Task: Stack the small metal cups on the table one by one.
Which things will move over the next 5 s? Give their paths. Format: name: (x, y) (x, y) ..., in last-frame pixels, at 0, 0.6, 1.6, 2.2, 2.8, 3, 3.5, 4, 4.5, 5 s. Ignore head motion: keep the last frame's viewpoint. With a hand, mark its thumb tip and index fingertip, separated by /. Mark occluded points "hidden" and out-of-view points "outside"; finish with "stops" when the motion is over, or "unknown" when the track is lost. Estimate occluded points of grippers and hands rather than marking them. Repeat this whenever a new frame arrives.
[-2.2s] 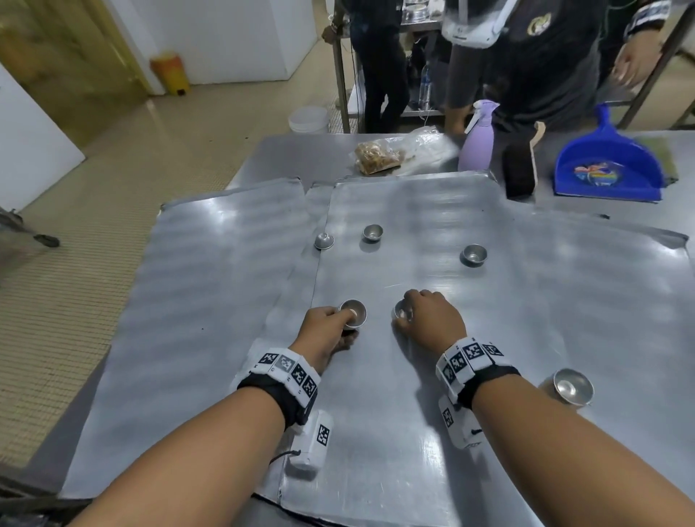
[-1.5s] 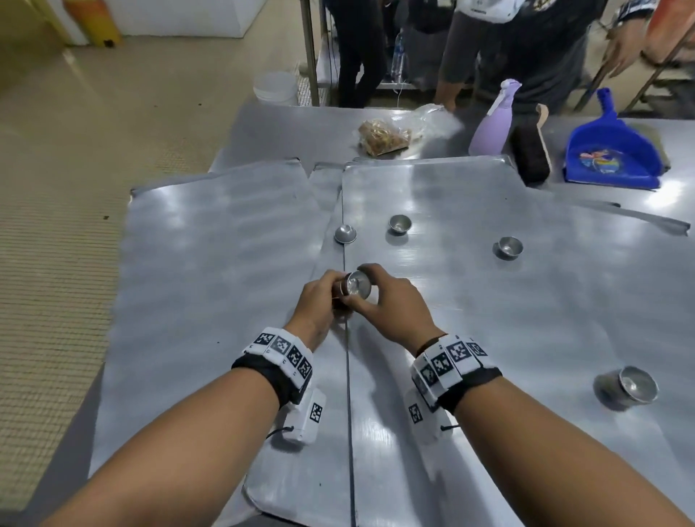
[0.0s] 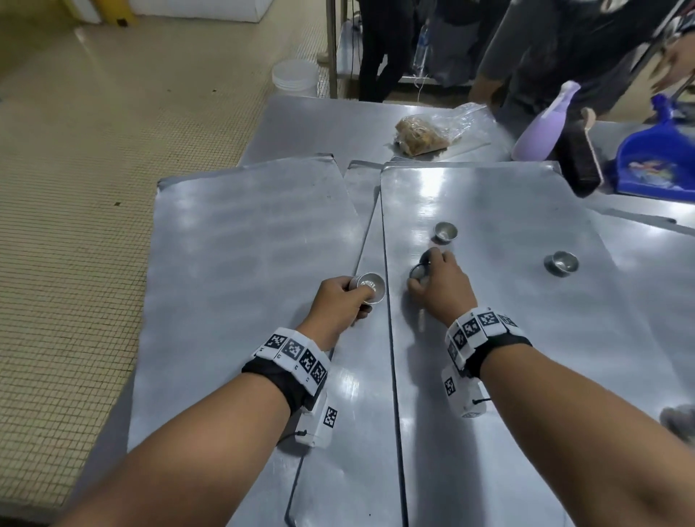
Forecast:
stack of small metal cups: (370, 288) (429, 309) (585, 355) (555, 328) (499, 303) (478, 301) (399, 273) (386, 267) (377, 253) (385, 266)
small metal cup: (420, 272) (477, 317) outside hidden hidden hidden hidden hidden hidden hidden
small metal cup: (564, 262) (564, 262) (564, 262) (564, 262) (559, 262) (548, 269) (454, 274) (393, 263) hidden hidden
small metal cup: (445, 231) (445, 231) (445, 231) (445, 231) (445, 231) (445, 231) (445, 231) (445, 231) (443, 232) (445, 266)
left hand: (369, 292)/(371, 292) (428, 315)/(430, 316) (585, 363)/(581, 361) (556, 334)/(551, 335) (498, 309)/(499, 310) (478, 306)/(480, 306) (401, 273)/(401, 280) (391, 243)/(395, 263) (377, 255)/(379, 259) (383, 268)/(385, 272)
right hand: (415, 278)/(423, 268) (468, 327)/(473, 301) outside (678, 366)/(692, 342) (558, 278)/(555, 272) (550, 277)/(551, 267) (438, 288)/(450, 264) (375, 275)/(393, 250) (434, 245)/(440, 230) (442, 270)/(448, 267)

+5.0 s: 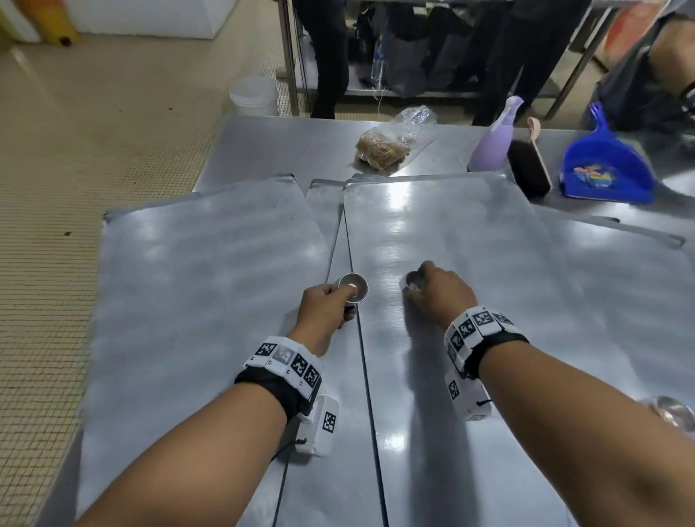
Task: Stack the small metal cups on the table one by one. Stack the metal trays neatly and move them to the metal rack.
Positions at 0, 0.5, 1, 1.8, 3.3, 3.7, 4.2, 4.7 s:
stack of small metal cups: (352, 288) (417, 336) (552, 407) (551, 411) outside outside outside outside
small metal cup: (413, 281) (472, 351) (658, 394) hidden hidden hidden hidden hidden
stack of small metal cups: (671, 414) (671, 414) (646, 396) (645, 404) outside outside outside outside
left hand: (350, 291)/(352, 295) (416, 341)/(416, 344) (553, 411)/(551, 411) (563, 409)/(544, 392) outside outside outside outside
right hand: (410, 287)/(416, 282) (463, 367)/(472, 351) (655, 418)/(666, 382) (649, 434)/(654, 391) outside outside outside outside

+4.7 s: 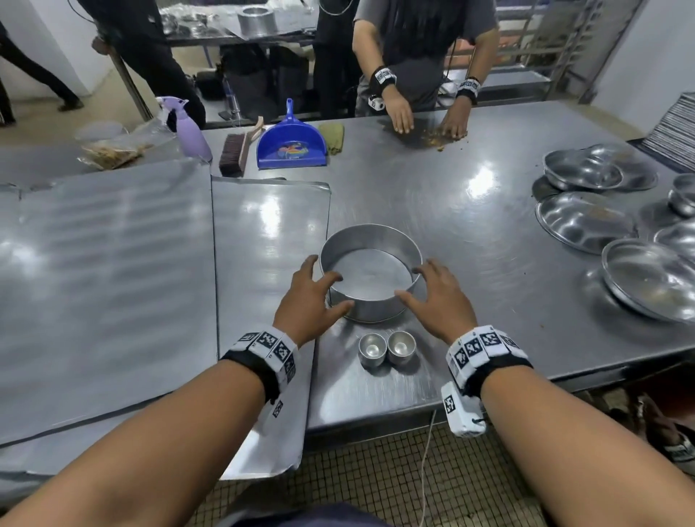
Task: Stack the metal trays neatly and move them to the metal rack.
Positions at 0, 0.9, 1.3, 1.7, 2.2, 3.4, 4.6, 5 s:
flat metal tray: (103, 277) (103, 277) (103, 277) (104, 287) (113, 292) (174, 289) (205, 300) (195, 305)
left hand: (349, 304)/(339, 282) (273, 310)/(264, 294) (80, 337)/(79, 329) outside outside (53, 303)/(50, 295) (98, 300)/(92, 292) (84, 307)/(81, 299)
right hand: (399, 293)/(412, 275) (315, 283)/(330, 277) (184, 305)/(208, 290) (184, 305)/(211, 288) (187, 282)/(210, 276) (243, 288)/(267, 282) (273, 309)/(294, 304) (266, 320)/(275, 314)

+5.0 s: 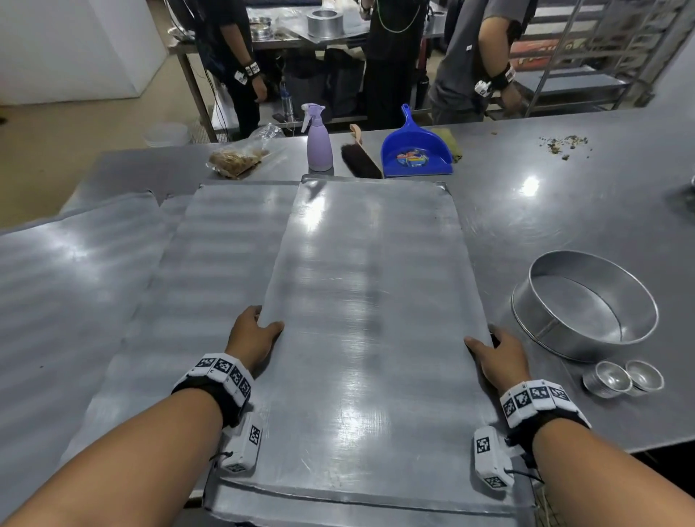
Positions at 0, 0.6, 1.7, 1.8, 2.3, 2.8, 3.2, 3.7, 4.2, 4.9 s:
flat metal tray: (371, 321) (375, 322) (386, 336) (389, 350) (392, 370) (395, 373) (391, 352) (383, 342) (381, 340) (395, 373)
flat metal tray: (364, 514) (364, 514) (364, 514) (364, 514) (370, 512) (370, 518) (377, 511) (371, 518) (374, 522) outside
left hand: (281, 323)/(270, 313) (283, 325)/(278, 311) (309, 428)/(300, 413) (337, 478)/(316, 458) outside/(332, 506) outside/(322, 513) (273, 431)/(251, 396) (264, 381)/(249, 360) (261, 379)/(262, 367) (265, 416)/(258, 391)
right hand: (466, 341)/(471, 334) (471, 351)/(475, 337) (445, 440)/(453, 434) (427, 478)/(441, 469) outside/(409, 521) outside/(412, 511) (508, 435)/(523, 409) (498, 398)/(504, 395) (486, 388)/(498, 391) (520, 418)/(532, 425)

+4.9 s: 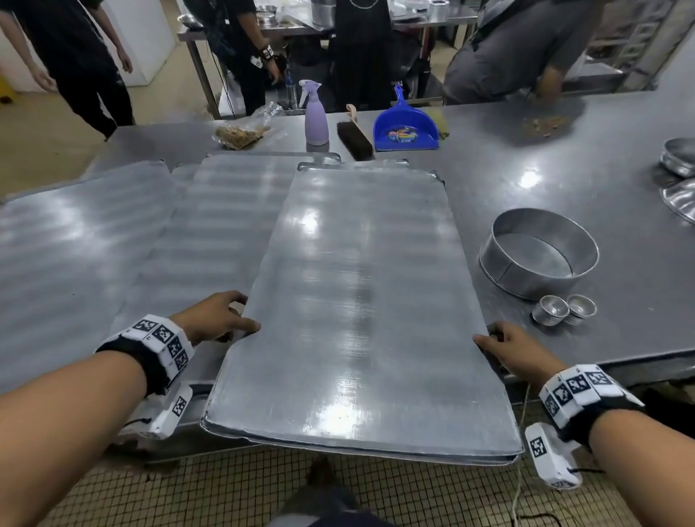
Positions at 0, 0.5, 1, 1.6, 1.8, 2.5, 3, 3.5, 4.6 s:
flat metal tray: (367, 293) (378, 322) (374, 316) (205, 283) (112, 291) outside outside hidden hidden
flat metal tray: (361, 452) (380, 497) (386, 492) (258, 440) (194, 441) (108, 509) outside outside outside
left hand: (259, 327)/(254, 310) (275, 335)/(258, 330) (273, 332)/(263, 328) (81, 330)/(59, 325) outside outside unknown
right hand: (473, 337)/(483, 344) (494, 348)/(494, 359) (484, 334)/(492, 346) (314, 268)/(342, 261) (229, 256)/(261, 259) outside/(65, 301) outside outside outside

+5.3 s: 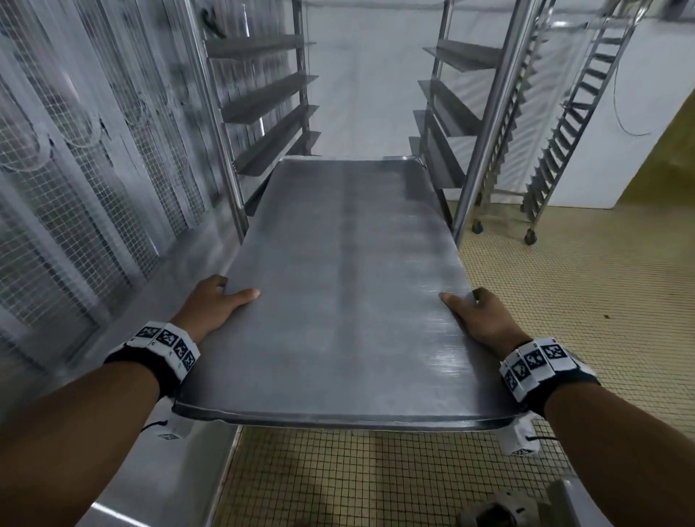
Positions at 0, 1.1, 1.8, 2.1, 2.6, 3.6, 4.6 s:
flat metal tray: (350, 277) (342, 216) (341, 211) (339, 208) (340, 199) (341, 165) (344, 170)
flat metal tray: (347, 426) (338, 320) (338, 304) (336, 297) (337, 282) (342, 228) (339, 222)
left hand: (261, 291)/(247, 291) (277, 221)/(261, 230) (272, 247)/(261, 219) (306, 308)/(317, 268) (314, 283)/(318, 264) (329, 222)/(328, 225) (357, 261)/(351, 235)
right hand: (440, 291)/(454, 306) (416, 229)/(430, 243) (401, 257)/(426, 233) (356, 304)/(364, 262) (355, 287)/(361, 264) (358, 229)/(363, 226) (399, 268)/(406, 253)

